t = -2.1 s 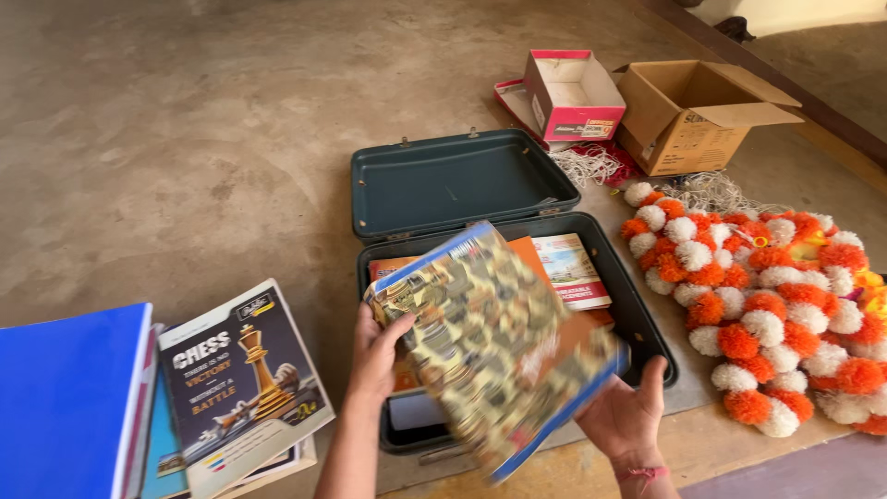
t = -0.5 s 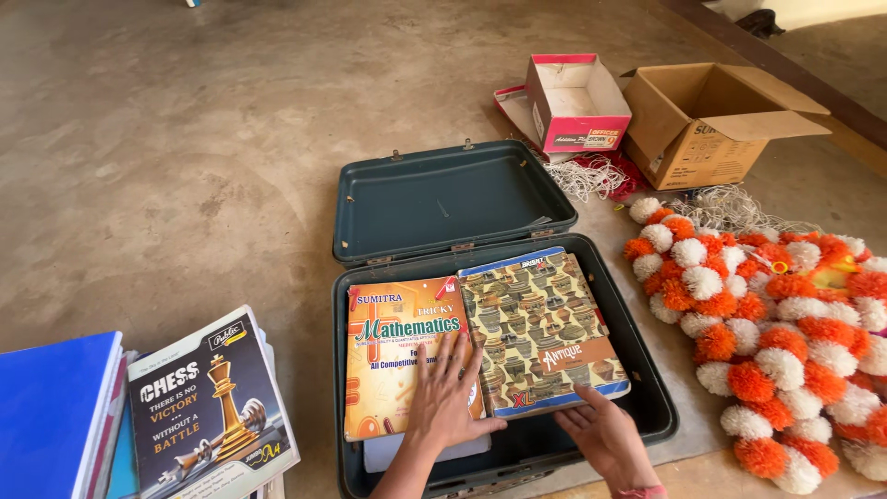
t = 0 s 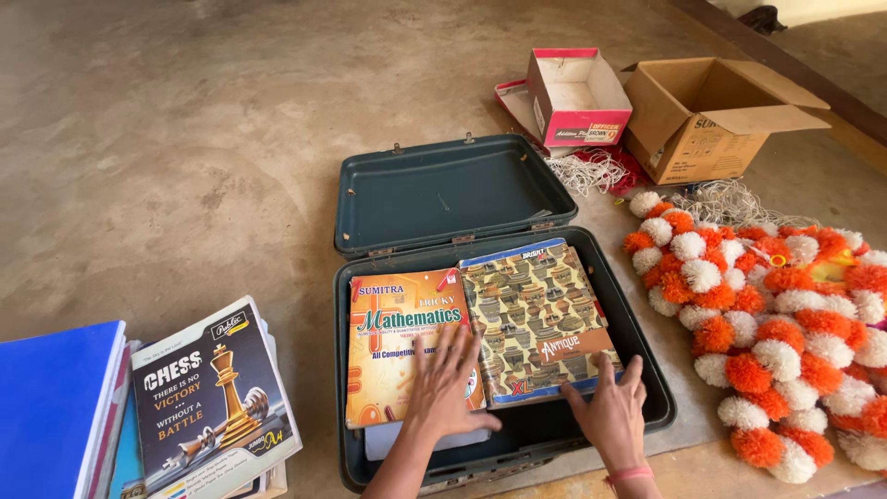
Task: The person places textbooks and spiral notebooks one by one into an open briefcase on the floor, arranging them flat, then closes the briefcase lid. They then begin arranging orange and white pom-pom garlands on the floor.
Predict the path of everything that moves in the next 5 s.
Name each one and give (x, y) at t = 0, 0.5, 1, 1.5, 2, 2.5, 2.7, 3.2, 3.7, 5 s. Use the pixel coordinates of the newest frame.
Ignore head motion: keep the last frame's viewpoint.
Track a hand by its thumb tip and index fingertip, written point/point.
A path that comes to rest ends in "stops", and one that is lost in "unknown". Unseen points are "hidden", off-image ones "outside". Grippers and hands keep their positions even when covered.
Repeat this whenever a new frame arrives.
Chess cover notebook: (213, 402) (213, 402) (213, 402) (213, 402) (213, 402) (213, 402) (213, 402) (213, 410) (216, 411) (520, 348)
left hand: (497, 433)/(472, 338) (473, 428)/(438, 335) (426, 423)/(410, 346) (408, 438)/(407, 349) (405, 434)/(399, 366) (344, 422)/(337, 401) (239, 437)/(203, 425) (195, 472)/(121, 458) (202, 460)/(177, 443) (488, 457)/(441, 354)
right hand: (566, 391)/(602, 358) (525, 404)/(519, 349) (465, 420)/(465, 353) (484, 420)/(464, 352) (465, 413)/(465, 355) (444, 389)/(457, 372) (363, 428)/(377, 400) (370, 425)/(392, 402) (267, 437)/(301, 395) (574, 416)/(577, 377)

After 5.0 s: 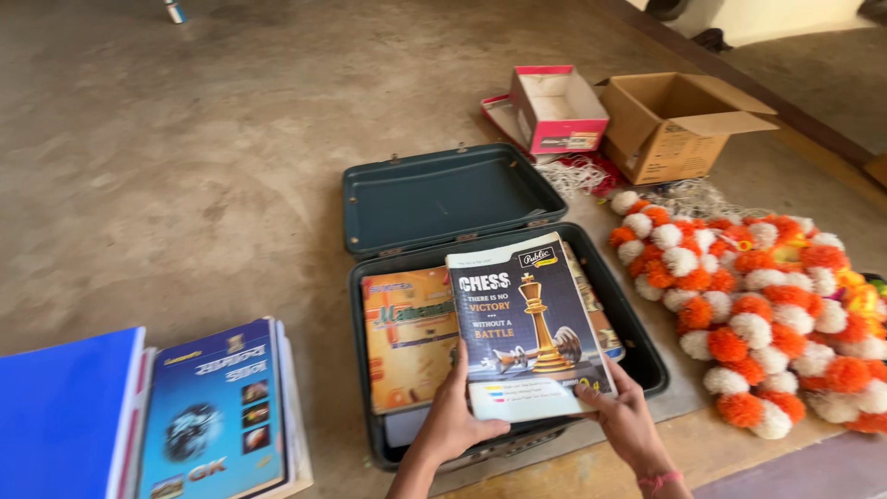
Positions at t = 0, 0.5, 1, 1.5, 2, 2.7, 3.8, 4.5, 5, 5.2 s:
Chess cover notebook: (527, 327) (552, 306) (555, 308) (555, 304) (550, 306) (552, 302) stops
blue Lucent's GK book: (213, 416) (213, 416) (213, 416) (213, 416) (213, 416) (213, 416) (183, 426) (228, 424) (228, 427) (222, 438)
left hand: (507, 425)/(455, 336) (552, 386)/(502, 324) (550, 393)/(511, 319) (543, 394)/(514, 318) (531, 394)/(510, 324) (538, 388)/(518, 330) (180, 492)/(109, 498) outside/(191, 493) (196, 475)/(204, 466) (191, 489)/(196, 471)
right hand: (579, 385)/(579, 352) (592, 360)/(628, 315) (602, 374)/(611, 344) (606, 369)/(621, 327) (611, 376)/(590, 332) (585, 372)/(588, 334) (252, 466)/(274, 425) (307, 455)/(303, 453) (291, 475)/(293, 445) (276, 485)/(271, 447)

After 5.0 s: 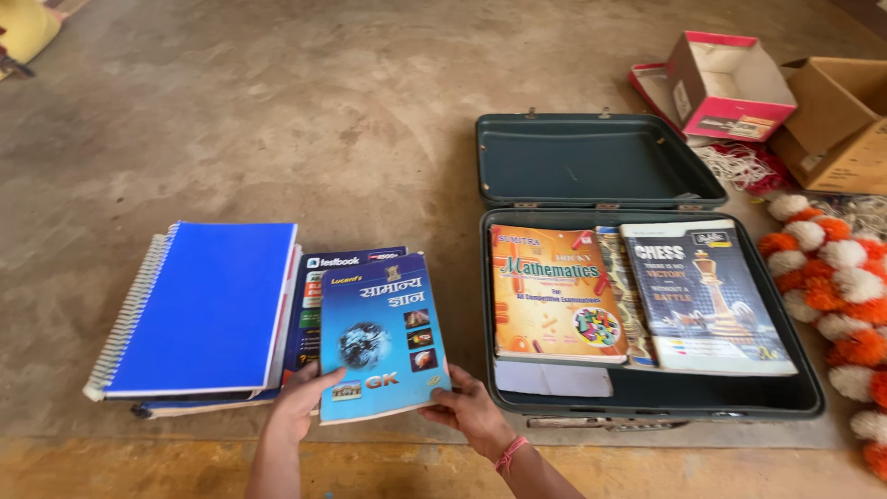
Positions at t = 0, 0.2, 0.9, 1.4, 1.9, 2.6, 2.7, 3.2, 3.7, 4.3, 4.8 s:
blue Lucent's GK book: (380, 335) (378, 344) (583, 302) (604, 300) (600, 293) (600, 292) (600, 292) (598, 289) (608, 294) stops
Testbook electrical engineering book: (313, 308) (313, 308) (313, 308) (313, 308) (313, 308) (313, 308) (313, 308) (313, 308) (313, 308) (375, 328) (388, 330)
left hand: (345, 369)/(346, 363) (340, 379)/(341, 366) (556, 346)/(549, 324) (597, 372)/(564, 312) (588, 364)/(556, 317) (585, 358)/(569, 321) (585, 357)/(570, 320) (585, 357)/(572, 322) (376, 354)/(349, 337) (351, 361)/(331, 346) (349, 367)/(320, 343)
right hand: (436, 392)/(433, 366) (432, 396)/(425, 362) (642, 373)/(646, 342) (647, 368)/(671, 343) (642, 361)/(664, 341) (645, 361)/(651, 340) (646, 362)/(652, 341) (641, 360)/(656, 346) (638, 364)/(646, 353) (416, 376)/(432, 361) (434, 378)/(443, 367)

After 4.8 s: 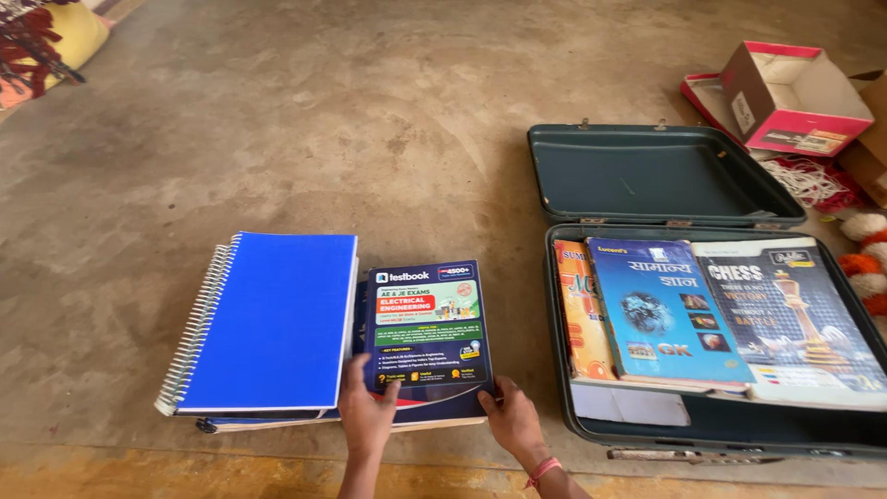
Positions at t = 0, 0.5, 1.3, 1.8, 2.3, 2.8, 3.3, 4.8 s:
Testbook electrical engineering book: (427, 341) (437, 359) (449, 372) (567, 343) (647, 300) (632, 306) stops
left hand: (397, 380)/(368, 355) (398, 382)/(387, 385) (391, 386)/(380, 379) (507, 364)/(491, 341) (601, 330)/(572, 278) (632, 400)/(586, 300) (629, 388)/(590, 303) (627, 388)/(589, 310)
right hand: (481, 394)/(489, 382) (503, 400)/(504, 395) (502, 423)/(508, 407) (621, 395)/(624, 366) (695, 338)/(688, 329) (672, 336)/(697, 301) (677, 334)/(680, 308) (634, 333)/(649, 297)

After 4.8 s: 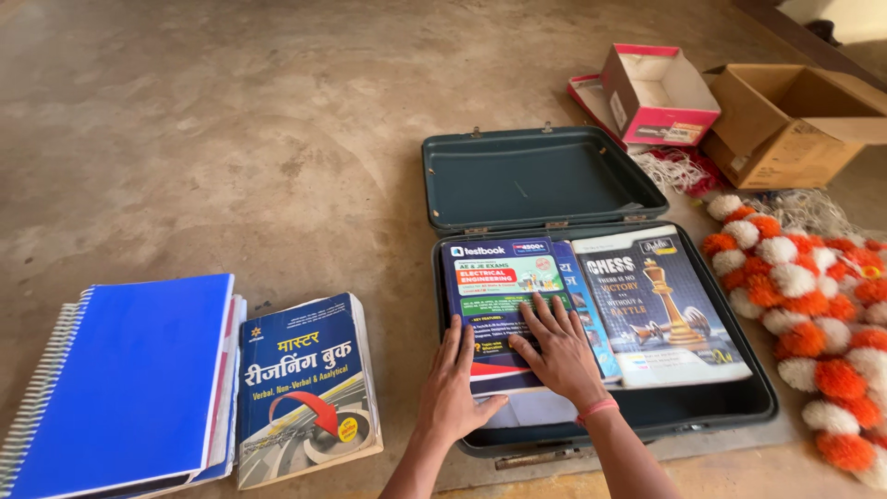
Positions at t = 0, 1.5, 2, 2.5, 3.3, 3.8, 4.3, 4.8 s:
blue Hindi reasoning book: (308, 387) (329, 383) (316, 395) (320, 368) (677, 327) (666, 305) (671, 299) (665, 301)
left hand: (504, 398)/(465, 325) (291, 411)/(274, 425) (282, 443)/(286, 422) (284, 433)/(267, 392) (610, 277)/(564, 235) (608, 320)/(582, 279) (639, 397)/(633, 304) (631, 387)/(628, 303)
right hand: (513, 341)/(527, 303) (377, 411)/(382, 409) (383, 427)/(384, 410) (409, 421)/(405, 382) (725, 395)/(708, 371) (708, 353)/(699, 341) (684, 368)/(688, 392) (656, 323)/(677, 279)

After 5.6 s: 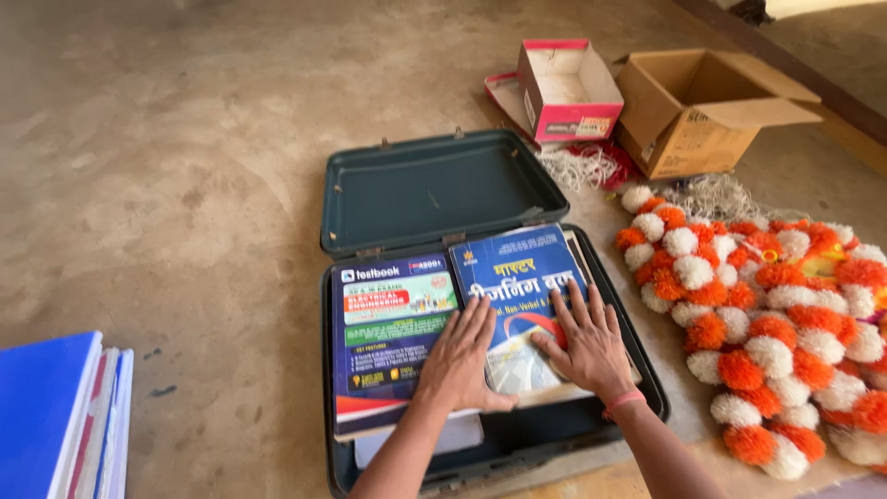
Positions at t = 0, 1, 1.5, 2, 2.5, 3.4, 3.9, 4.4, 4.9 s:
blue Hindi reasoning book: (538, 312) (365, 336) stops
dark green briefcase: (466, 266) (466, 266) (466, 266) (406, 276) (341, 288) (288, 301) stops
bright blue spiral notebook: (42, 416) (42, 416) (42, 416) (42, 416) (42, 416) (102, 430) (128, 434) (54, 395) (290, 378)
left hand: (511, 411)/(487, 309) (504, 390)/(477, 325) (348, 368)/(336, 364) (272, 389)/(265, 385) (185, 391)/(180, 387) (10, 479)/outside (6, 468)/outside outside (120, 384)/(142, 336)
right hand: (534, 336)/(557, 287) (551, 323)/(570, 294) (628, 312)/(646, 328) (555, 330)/(574, 347) (500, 341)/(511, 350) (281, 404)/(289, 383) (284, 425)/(291, 397) (220, 492)/(246, 449) (304, 395)/(312, 369)

